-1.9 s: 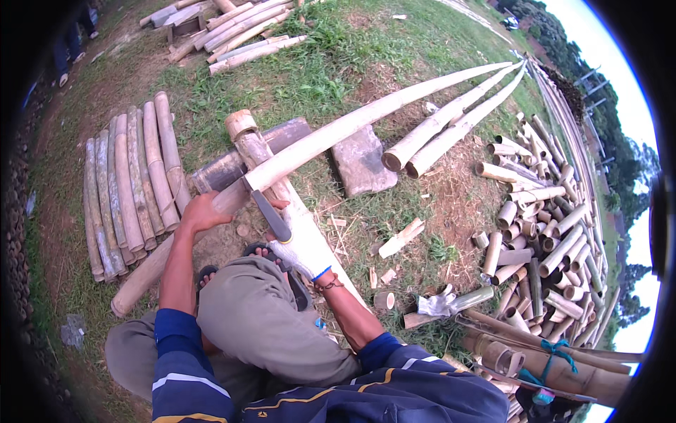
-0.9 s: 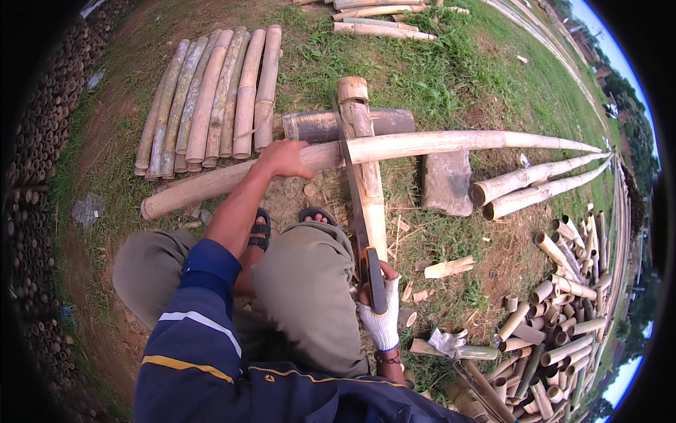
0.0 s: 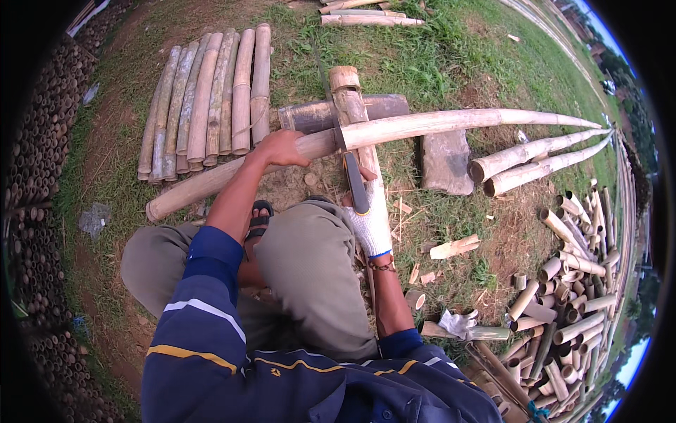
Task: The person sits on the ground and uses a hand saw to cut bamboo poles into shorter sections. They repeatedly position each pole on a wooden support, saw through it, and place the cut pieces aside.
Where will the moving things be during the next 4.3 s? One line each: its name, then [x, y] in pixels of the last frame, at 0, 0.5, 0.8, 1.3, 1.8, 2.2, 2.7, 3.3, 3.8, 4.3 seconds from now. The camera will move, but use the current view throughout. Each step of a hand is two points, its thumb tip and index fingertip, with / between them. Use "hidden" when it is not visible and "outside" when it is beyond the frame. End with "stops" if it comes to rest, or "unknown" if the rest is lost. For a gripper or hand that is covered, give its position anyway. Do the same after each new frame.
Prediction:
hand saw with black and orange handle: [346, 152] [343, 135] [370, 263] [351, 189] [329, 137] [365, 232] [346, 165] stops
long bamboo pole: [401, 127] [399, 125] [395, 127] [396, 125] [389, 120] [396, 129] [400, 124] stops
left hand: [308, 167]/[302, 139] [305, 163]/[297, 139] [304, 167]/[297, 145] [301, 164]/[296, 143] [294, 164]/[287, 138] [306, 169]/[300, 146] [305, 168]/[300, 137] stops
right hand: [349, 197]/[359, 168] [344, 180]/[355, 150] [366, 304]/[379, 274] [353, 235]/[363, 204] [335, 182]/[345, 151] [357, 244]/[365, 222] [347, 208]/[357, 180] [346, 205]/[357, 182] [346, 203]/[355, 183] [342, 206]/[354, 185]

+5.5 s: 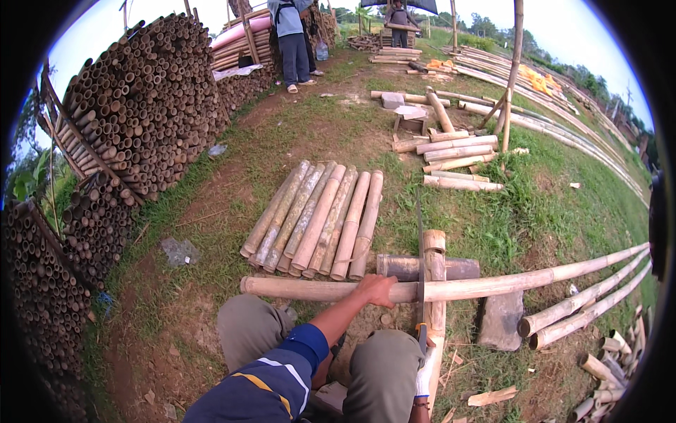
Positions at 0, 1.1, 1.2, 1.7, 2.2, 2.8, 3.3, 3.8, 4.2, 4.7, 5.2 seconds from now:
hand saw with black and orange handle: [423, 321] [422, 324] [424, 325] [421, 322] [424, 322] [428, 322] [428, 309] [426, 335] [424, 383] [425, 323] [428, 292]
right hand: [417, 346]/[422, 337] [423, 349]/[424, 341] [420, 349]/[423, 340] [411, 352]/[422, 344] [417, 359]/[422, 356] [407, 372]/[425, 366] [419, 346]/[431, 332] [415, 373]/[434, 349] outside/[429, 401] [415, 362]/[432, 338] [419, 325]/[433, 305]

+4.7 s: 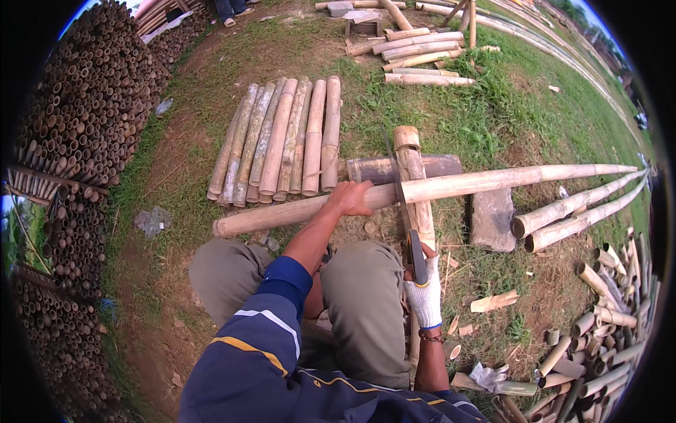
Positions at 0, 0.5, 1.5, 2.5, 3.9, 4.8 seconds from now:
hand saw with black and orange handle: [410, 228] [407, 193] [404, 217] [409, 251] [418, 324] [406, 206]
right hand: [407, 273]/[420, 245] [403, 232]/[415, 207] [401, 251]/[412, 228] [404, 292]/[415, 265] [411, 355]/[427, 328] [405, 243]/[414, 224]

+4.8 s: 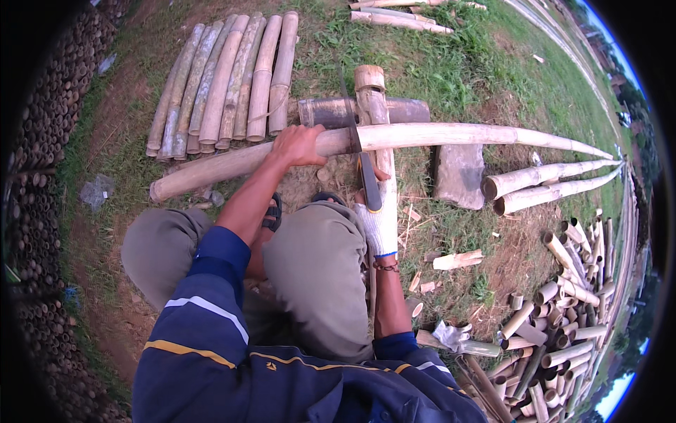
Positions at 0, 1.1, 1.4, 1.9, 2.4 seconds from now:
hand saw with black and orange handle: [361, 152] [377, 272] [357, 141] [363, 166] [378, 244]
right hand: [360, 195]/[370, 172] [373, 313]/[385, 284] [356, 185]/[368, 159] [361, 206]/[373, 183] [372, 253]/[382, 235]

